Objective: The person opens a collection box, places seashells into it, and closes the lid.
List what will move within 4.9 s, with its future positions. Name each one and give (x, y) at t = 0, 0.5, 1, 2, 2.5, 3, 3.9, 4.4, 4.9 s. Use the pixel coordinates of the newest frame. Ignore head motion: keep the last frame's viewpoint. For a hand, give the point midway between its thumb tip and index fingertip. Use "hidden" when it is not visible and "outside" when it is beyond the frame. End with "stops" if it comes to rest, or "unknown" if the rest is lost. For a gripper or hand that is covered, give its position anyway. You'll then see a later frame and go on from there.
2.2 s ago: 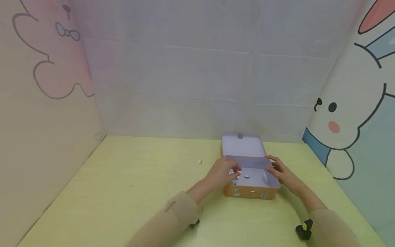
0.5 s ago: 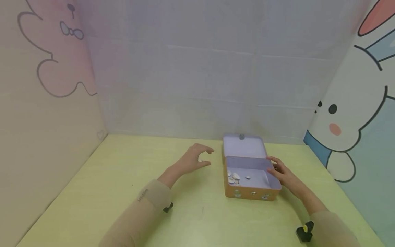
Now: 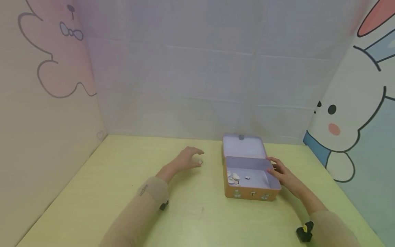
small white seashell: (201, 162) (201, 162) (200, 164) (201, 160) (207, 159) (218, 163) (238, 171) hidden hidden
left hand: (202, 159) (200, 165) (200, 167) (202, 162) (208, 161) (219, 164) (237, 173) (235, 170) (227, 165)

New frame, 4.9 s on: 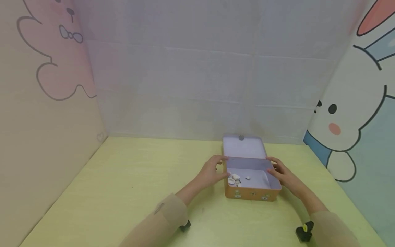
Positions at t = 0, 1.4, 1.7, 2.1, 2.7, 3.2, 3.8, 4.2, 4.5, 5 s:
left hand: (228, 166) (229, 173) (228, 173) (229, 173) (228, 174) (229, 175) (230, 174) (230, 173) (229, 172) (225, 154)
right hand: (266, 164) (269, 149) (265, 148) (265, 147) (268, 144) (271, 141) (276, 139) (279, 139) (279, 142) (280, 148)

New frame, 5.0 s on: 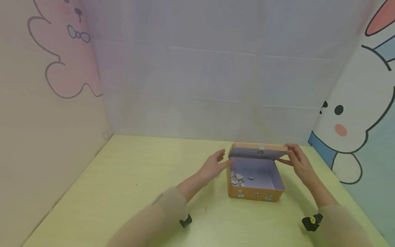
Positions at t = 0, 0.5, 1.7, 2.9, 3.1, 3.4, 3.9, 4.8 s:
left hand: (228, 154) (233, 153) (235, 161) (236, 172) (236, 171) (237, 166) (235, 164) (240, 169)
right hand: (284, 149) (284, 155) (278, 166) (277, 177) (277, 176) (278, 172) (269, 177) (270, 176)

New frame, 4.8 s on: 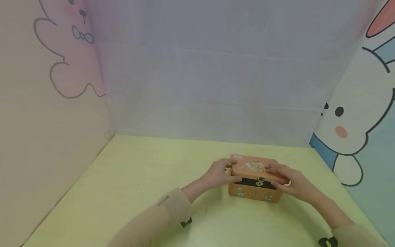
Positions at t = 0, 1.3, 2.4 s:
left hand: (239, 170) (236, 175) (233, 178)
right hand: (268, 177) (259, 184) (254, 187)

